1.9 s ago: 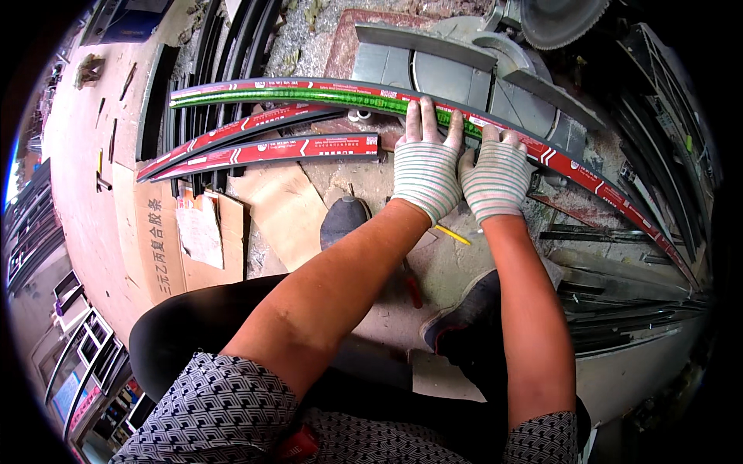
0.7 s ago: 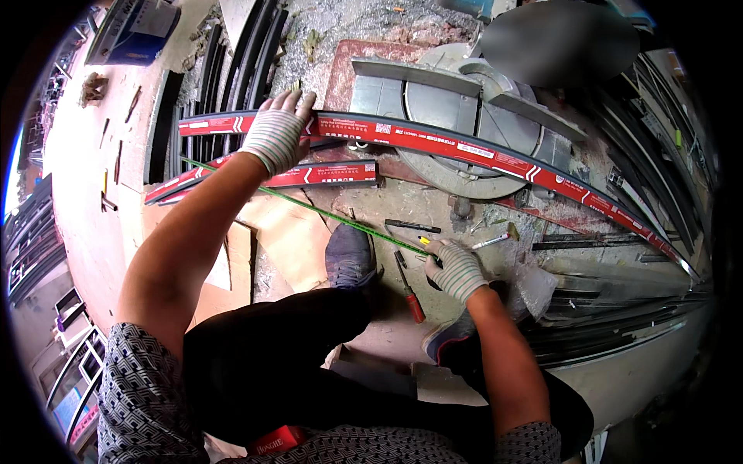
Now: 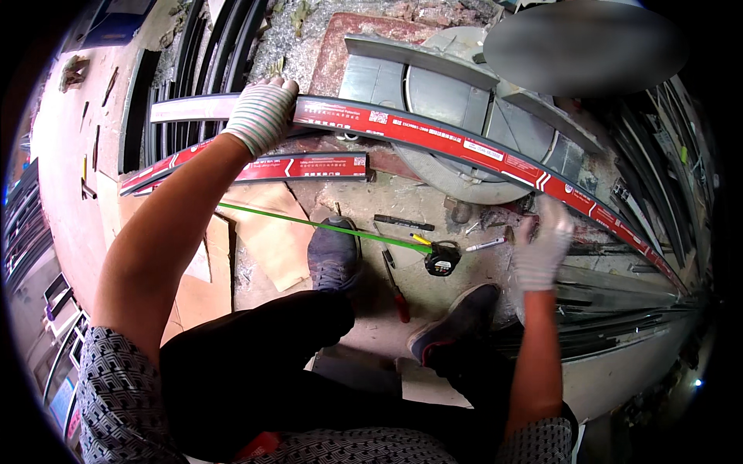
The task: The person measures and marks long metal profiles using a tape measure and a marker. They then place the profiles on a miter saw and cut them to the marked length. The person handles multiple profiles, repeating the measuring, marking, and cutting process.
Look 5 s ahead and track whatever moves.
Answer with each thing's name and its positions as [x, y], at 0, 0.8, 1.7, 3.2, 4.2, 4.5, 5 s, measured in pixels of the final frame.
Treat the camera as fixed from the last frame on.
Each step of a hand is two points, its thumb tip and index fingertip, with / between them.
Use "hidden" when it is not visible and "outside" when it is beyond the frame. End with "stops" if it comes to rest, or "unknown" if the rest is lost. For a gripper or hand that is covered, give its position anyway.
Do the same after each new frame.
long metal profile with red film: [435, 136] [453, 124] [471, 108] [474, 104] [474, 108] [474, 106] [486, 108]
left hand: [284, 107]/[288, 96] [304, 91]/[307, 79] [332, 72]/[333, 57] [338, 73]/[330, 63] [336, 73]/[329, 66] [330, 72]/[327, 67] [337, 69]/[335, 66]
right hand: [527, 221]/[540, 198] [584, 200]/[591, 175] [602, 188]/[605, 161] [604, 192]/[608, 162] [600, 192]/[608, 164] [605, 192]/[613, 160] unknown

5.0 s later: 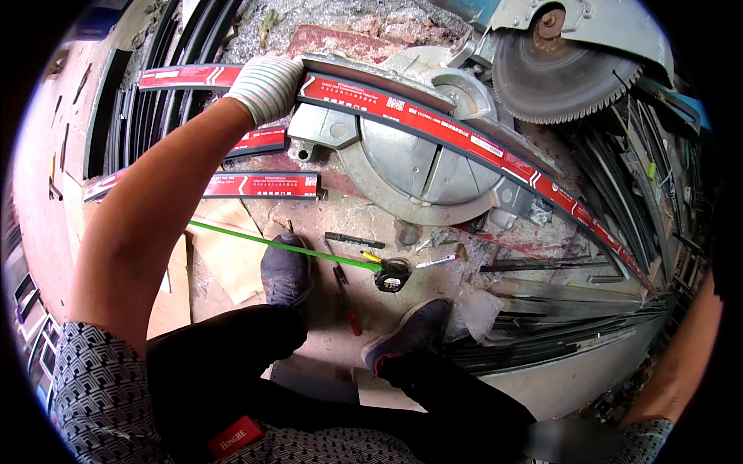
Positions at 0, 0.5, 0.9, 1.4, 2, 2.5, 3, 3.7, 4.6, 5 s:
long metal profile with red film: [441, 125] [431, 125] [431, 124] [427, 123] [429, 124] [426, 124] [426, 122] [463, 130] stops
miter saw head with blue handle: [566, 69] [569, 100] [536, 146] [532, 145] [529, 149] [531, 144] [530, 142] [511, 157] [495, 148] [492, 150]

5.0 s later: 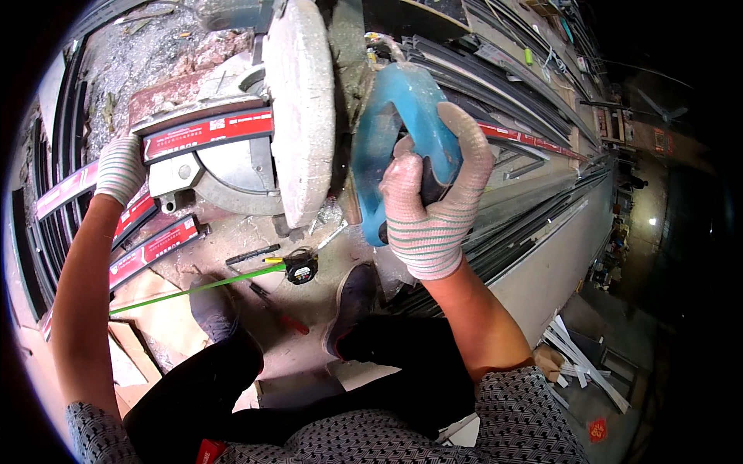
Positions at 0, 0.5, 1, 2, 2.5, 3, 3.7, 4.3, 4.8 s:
long metal profile with red film: [246, 124] [241, 129] [241, 131] [341, 143] [341, 143] [341, 143] [402, 126] [397, 124] [390, 143]
short metal profile piece with red film: hidden hidden hidden [93, 258] [141, 365] [147, 370] [142, 354] stops
miter saw head with blue handle: [313, 116] [314, 124] [311, 125] hidden hidden outside outside stops
left hand: [139, 151]/[137, 146] [139, 148]/[137, 148] [142, 146]/[138, 145] [96, 253]/[91, 243] [147, 363]/[142, 363] [148, 375]/[142, 367] [142, 368]/[129, 354] [106, 334]/[105, 328] [133, 270]/[133, 261]
right hand: [398, 163]/[440, 115] [399, 172]/[445, 131] [390, 180]/[442, 139] unknown

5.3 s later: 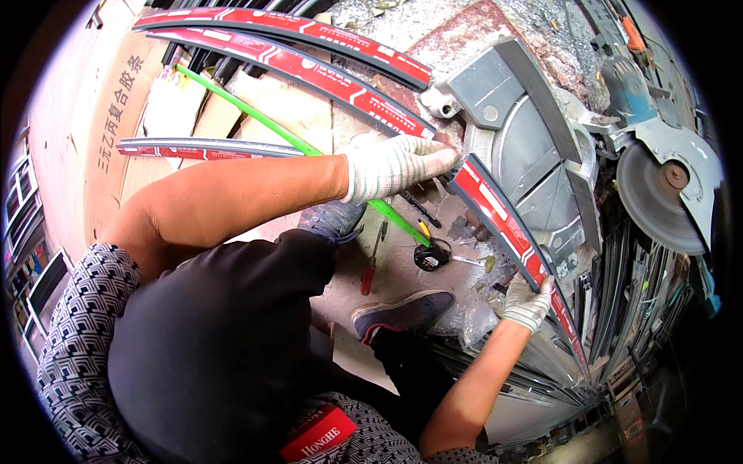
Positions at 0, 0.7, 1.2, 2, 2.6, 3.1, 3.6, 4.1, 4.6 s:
long metal profile with red film: [534, 267] [516, 260] [515, 263] [518, 185] [473, 114] [463, 142] [460, 137] [462, 123] [448, 90]
black tape measure with green tape: [431, 255] [431, 255] [431, 255] [431, 255] [429, 256] [423, 253] [421, 252] [413, 274] [437, 286]
left hand: [457, 161]/[461, 170] [464, 178]/[463, 202] [477, 189]/[467, 207] [413, 51]/[405, 61] outside outside outside outside outside
right hand: [555, 277]/[546, 263] [572, 289]/[557, 275] [570, 290]/[556, 274] [542, 211]/[519, 200] [415, 269]/[441, 252] [407, 264]/[435, 240] [408, 259]/[431, 240] [401, 282]/[423, 253] [425, 294]/[440, 268]

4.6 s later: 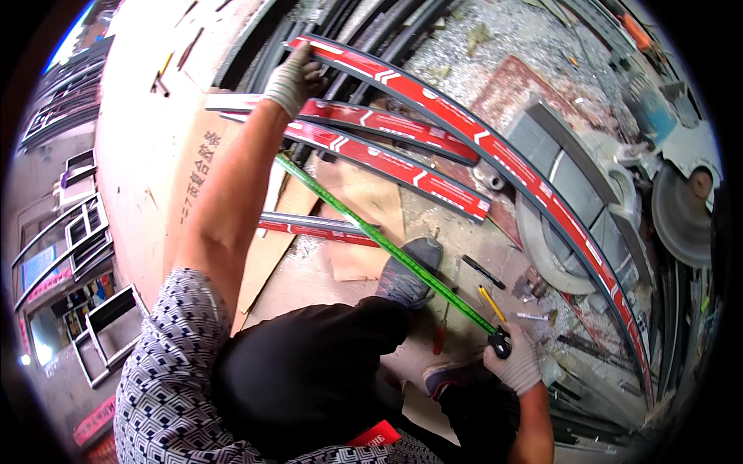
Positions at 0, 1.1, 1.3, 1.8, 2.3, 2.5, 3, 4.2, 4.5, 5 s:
long metal profile with red film: [499, 151] [518, 162] [513, 164] [515, 165] [530, 182] [530, 184] [534, 187] [541, 197] stops
black tape measure with green tape: [500, 342] [610, 295] [612, 285] [614, 278] [609, 277] [607, 274] [604, 271] [599, 269] stops
left hand: [305, 40]/[306, 57] [462, 155]/[471, 117] [460, 153]/[464, 115] [454, 143]/[463, 112] [445, 129]/[466, 106] [443, 127]/[466, 106] [438, 122]/[461, 106] [441, 112]/[458, 102] stops
right hand: [489, 351]/[503, 326] [606, 301]/[610, 277] [608, 289]/[610, 267] [606, 281]/[611, 263] [597, 276]/[604, 264] [594, 271]/[602, 263] [594, 265]/[602, 267] [593, 258]/[606, 252] stops

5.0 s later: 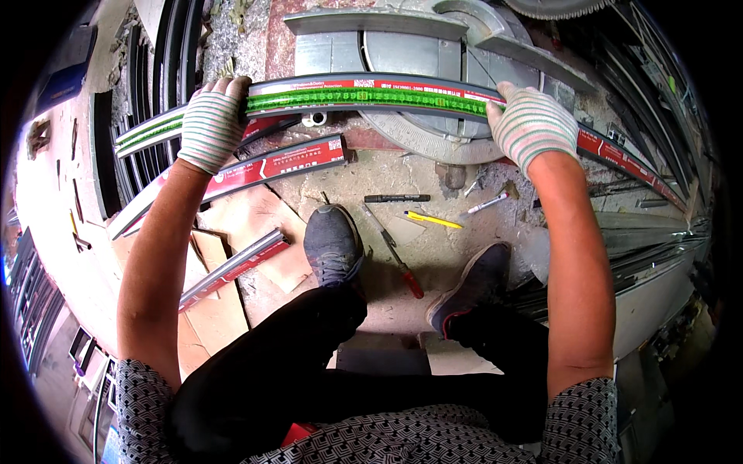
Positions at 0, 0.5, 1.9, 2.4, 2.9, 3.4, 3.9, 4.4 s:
long metal profile with red film: [389, 90] [390, 87] [391, 79] [419, 80] [411, 77] stops
left hand: [242, 102]/[248, 81] [239, 94]/[246, 73] [244, 87]/[241, 45] [396, 137]/[421, 76] [428, 139]/[458, 86] [431, 141]/[458, 87] stops
right hand: [498, 101]/[511, 97] [496, 99]/[508, 91] [491, 91]/[505, 77] stops

